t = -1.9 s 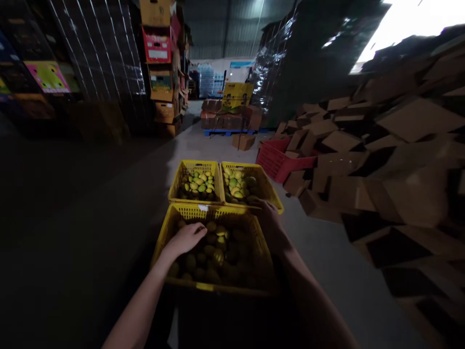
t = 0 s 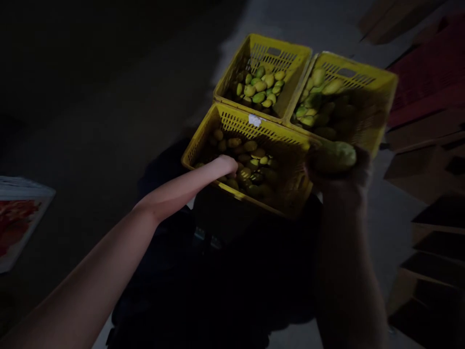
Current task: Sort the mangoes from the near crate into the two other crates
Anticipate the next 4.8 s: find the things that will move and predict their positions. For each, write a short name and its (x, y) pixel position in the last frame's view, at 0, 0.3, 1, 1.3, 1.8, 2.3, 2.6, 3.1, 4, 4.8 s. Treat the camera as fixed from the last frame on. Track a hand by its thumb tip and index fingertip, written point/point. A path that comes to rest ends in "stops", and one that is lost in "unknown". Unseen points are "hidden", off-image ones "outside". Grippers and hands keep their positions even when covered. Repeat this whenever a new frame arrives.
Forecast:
large bumpy yellow mango: (334, 158) (326, 157) (323, 151) (295, 153) (286, 155) (289, 157) (290, 158) (293, 158) (287, 158) (286, 159)
small yellow-green mango: hidden hidden (259, 137) (276, 128) (272, 124) (279, 128) (276, 129) (268, 125) (279, 119) (282, 121)
right hand: (354, 143)/(339, 140) (348, 139)/(330, 140) (344, 133)/(333, 134) (313, 137)/(300, 137) (304, 135)/(287, 137) unknown

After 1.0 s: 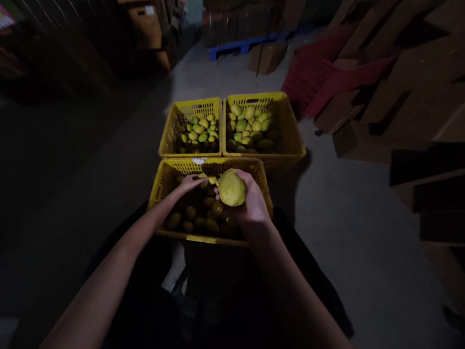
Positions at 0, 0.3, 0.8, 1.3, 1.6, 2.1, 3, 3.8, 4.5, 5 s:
large bumpy yellow mango: (232, 188) (216, 195) (206, 201) (205, 204) (205, 206) (204, 208) (202, 208) (204, 208) (204, 208) (219, 197)
small yellow-green mango: (203, 179) (189, 182) (185, 181) (182, 187) (184, 187) (178, 184) (178, 182) (178, 185) (178, 185) (179, 190)
left hand: (208, 179)/(205, 182) (182, 169)/(192, 177) (176, 175)/(181, 176) (175, 190)/(184, 176) (185, 195)/(188, 176) (168, 172)/(190, 186) (183, 182)/(182, 178) (182, 182)/(185, 181) (180, 181)/(183, 181) (181, 181)/(181, 180)
right hand: (236, 170)/(231, 172) (221, 178)/(212, 181) (209, 181)/(199, 187) unknown

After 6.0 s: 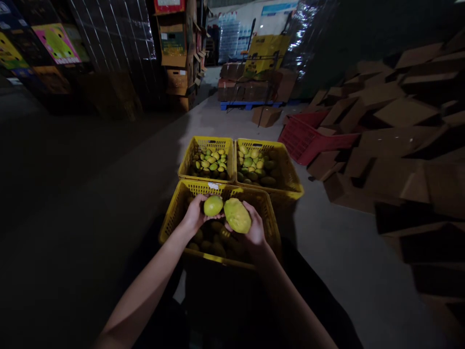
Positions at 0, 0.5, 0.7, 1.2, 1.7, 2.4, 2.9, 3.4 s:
large bumpy yellow mango: (237, 215) (237, 210) (235, 210) (234, 211) (234, 211) (238, 207) (240, 204) (242, 203)
small yellow-green mango: (213, 206) (212, 203) (211, 204) (229, 228) (278, 294) (221, 199) stops
left hand: (208, 199)/(218, 196) (208, 194)/(218, 198) (210, 195)/(217, 197) (249, 191)/(248, 187) outside/(277, 307) (225, 203)/(224, 194) (226, 206)/(224, 190) (223, 207)/(225, 191)

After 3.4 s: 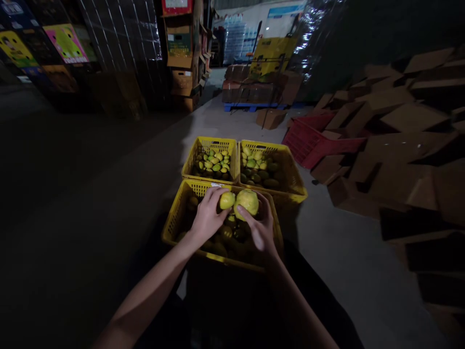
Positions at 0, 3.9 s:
large bumpy yellow mango: (246, 204) (262, 180)
left hand: (228, 206)/(231, 191) (198, 221)/(192, 216)
right hand: (239, 206)/(251, 192) (276, 198)/(274, 194)

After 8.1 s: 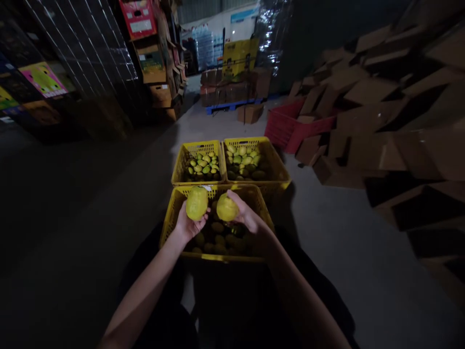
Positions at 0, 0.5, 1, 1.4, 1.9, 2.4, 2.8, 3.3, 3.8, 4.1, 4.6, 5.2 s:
large yellow-green mango: (197, 204) (195, 199) (197, 204) (199, 206) (202, 209) (204, 217) (223, 204) (213, 219) (211, 225) (216, 214) (220, 215) (225, 209)
medium yellow mango: (227, 207) (224, 206) (226, 203) (222, 205) (216, 200) (201, 201) (191, 201) (191, 211) (188, 214) (196, 214) (195, 209) (193, 213)
left hand: (191, 200)/(207, 201) (186, 190)/(199, 190) (191, 196)/(201, 189) (192, 197)/(202, 191) (193, 199)/(200, 193) unknown
right hand: (228, 191)/(221, 202) (227, 191)/(219, 199) (234, 186)/(218, 194) (230, 189)/(217, 195) (212, 207)/(214, 189) (199, 230)/(201, 204) (209, 211)/(224, 193) (203, 226)/(207, 205) (202, 231)/(204, 209) (211, 206)/(213, 197) (219, 200)/(213, 204) (230, 193)/(217, 200)

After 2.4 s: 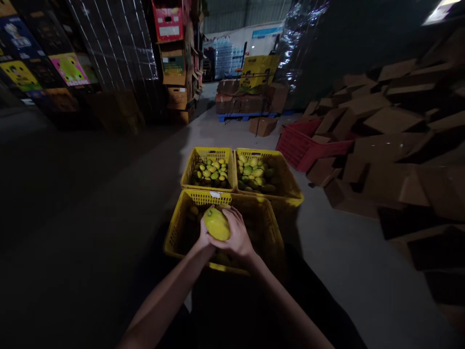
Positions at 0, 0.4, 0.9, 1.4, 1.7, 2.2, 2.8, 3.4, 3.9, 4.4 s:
large yellow-green mango: (217, 224) (240, 214) (228, 228) (226, 234) (230, 223) (233, 225) (240, 220) (247, 229) (243, 219) (240, 213)
medium yellow mango: (217, 207) (205, 205) (206, 216) (204, 220) (208, 220) (206, 215) (207, 219) (208, 223) (207, 215) (208, 210)
right hand: (211, 237)/(215, 210) (225, 219)/(242, 203) (216, 233)/(224, 213) (215, 238)/(221, 217) (227, 214)/(228, 205) (234, 209)/(227, 212) (247, 203)/(233, 209) (258, 212)/(234, 219) (252, 204)/(232, 206) (249, 204)/(232, 205)

